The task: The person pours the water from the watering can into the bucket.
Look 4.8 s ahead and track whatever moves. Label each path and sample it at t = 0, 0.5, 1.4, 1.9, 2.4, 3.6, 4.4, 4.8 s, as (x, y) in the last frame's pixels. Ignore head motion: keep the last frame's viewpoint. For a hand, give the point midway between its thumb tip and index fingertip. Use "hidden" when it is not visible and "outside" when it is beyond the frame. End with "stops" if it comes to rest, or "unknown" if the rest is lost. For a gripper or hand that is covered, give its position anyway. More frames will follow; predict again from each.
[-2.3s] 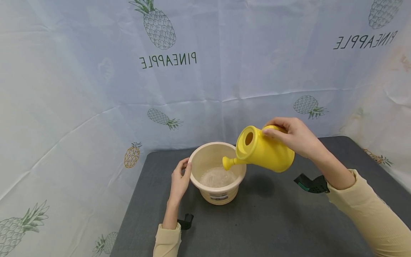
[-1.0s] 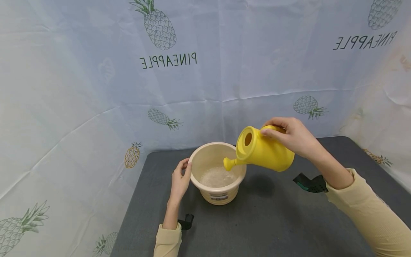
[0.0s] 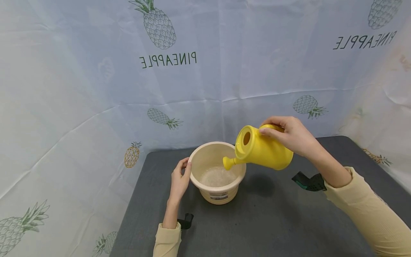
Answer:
right hand: (262, 132) (261, 132) (259, 132) (258, 131) (257, 131) (256, 133) stops

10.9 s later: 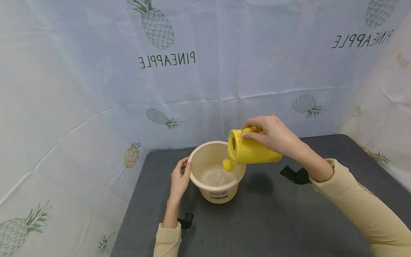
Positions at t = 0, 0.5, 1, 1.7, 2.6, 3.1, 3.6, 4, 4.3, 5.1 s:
yellow watering can: (254, 147) (254, 147) (254, 146) (260, 147) (262, 153) (273, 155) (282, 160) (284, 162) (283, 166) (278, 173)
right hand: (242, 136) (242, 137) (242, 136) (257, 132) (283, 139) (299, 147) (311, 158) (313, 164) (310, 168) (301, 175)

